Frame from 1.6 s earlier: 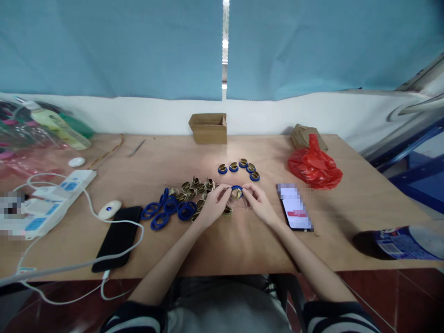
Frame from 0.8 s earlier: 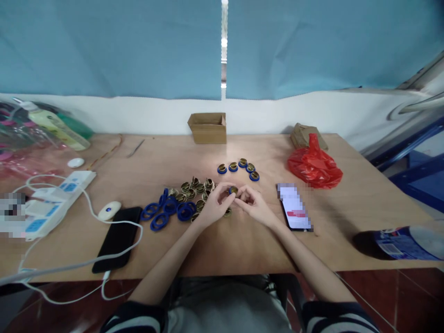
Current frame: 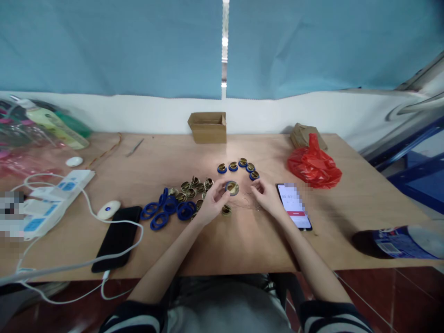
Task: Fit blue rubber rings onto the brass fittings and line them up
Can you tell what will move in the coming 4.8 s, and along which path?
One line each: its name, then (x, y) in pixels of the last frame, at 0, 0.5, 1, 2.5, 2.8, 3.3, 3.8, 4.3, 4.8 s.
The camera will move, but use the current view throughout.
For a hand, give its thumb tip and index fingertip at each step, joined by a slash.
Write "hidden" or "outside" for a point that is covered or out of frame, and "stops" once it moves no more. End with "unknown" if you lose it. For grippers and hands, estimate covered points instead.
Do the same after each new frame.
brass fitting with blue rubber ring: (232, 188) (232, 189) (231, 193) (258, 185) stops
brass fitting: (226, 210) (226, 210) hidden hidden hidden (229, 210) (233, 203) (234, 195) (231, 194)
left hand: (231, 191)/(232, 182) (231, 190)/(233, 182) (234, 199)/(233, 185) (235, 200)/(237, 202) (234, 209)/(234, 204) (230, 210)/(231, 203) (232, 206)/(237, 202) (232, 196)/(236, 190) (230, 195)/(233, 188)
right hand: (251, 187)/(251, 188) (247, 194)/(247, 195) (237, 195)/(240, 194) (259, 182)/(259, 183) (252, 185)/(251, 186) (248, 197)/(245, 196) (251, 204)/(247, 204) (251, 205)/(243, 201) (247, 204)/(244, 204)

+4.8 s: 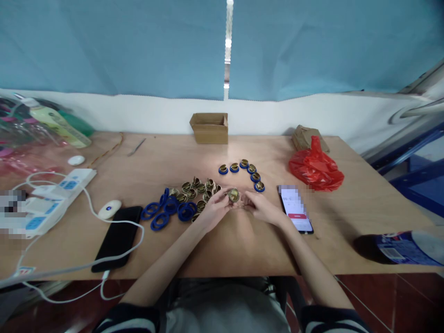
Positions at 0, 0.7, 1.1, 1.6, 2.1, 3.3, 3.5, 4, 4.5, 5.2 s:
left hand: (232, 197)/(235, 189) (233, 199)/(236, 191) (236, 201)/(239, 194) (237, 204)/(237, 196) (236, 205)/(236, 197) (237, 205)/(234, 196) (237, 205)/(235, 196) (233, 198)/(237, 194) (241, 207)/(239, 199) (210, 204)/(212, 196)
right hand: (248, 206)/(245, 206) (248, 191)/(250, 194) (242, 192)/(245, 199) (243, 196)/(245, 201) (242, 199)/(243, 199) (238, 197)/(241, 203) (239, 198)/(242, 203) (239, 194)/(244, 194) (239, 198)/(242, 195) (244, 189)/(246, 201)

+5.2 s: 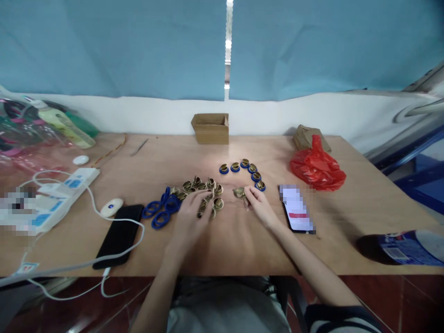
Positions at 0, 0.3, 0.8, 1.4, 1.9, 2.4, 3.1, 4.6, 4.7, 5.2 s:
blue rubber ring: (187, 209) (187, 209) (180, 212) (213, 210) (234, 194) (232, 191) (237, 197) (237, 196) stops
left hand: (210, 203)/(211, 194) (187, 217)/(187, 204) (178, 214)/(180, 211) (216, 211)/(210, 213) (234, 192)/(231, 198) (235, 199)/(229, 189) (239, 203)/(239, 191) (232, 195)/(233, 189) (232, 195)/(233, 190) (232, 194)/(230, 186)
right hand: (243, 187)/(246, 200) (242, 188)/(245, 200) (241, 189)/(244, 201) (241, 190)/(244, 202) (243, 188)/(245, 200) (244, 188)/(244, 199) (240, 194)/(241, 205) (243, 192)/(239, 195) (242, 193)/(239, 197) (240, 193)/(238, 189)

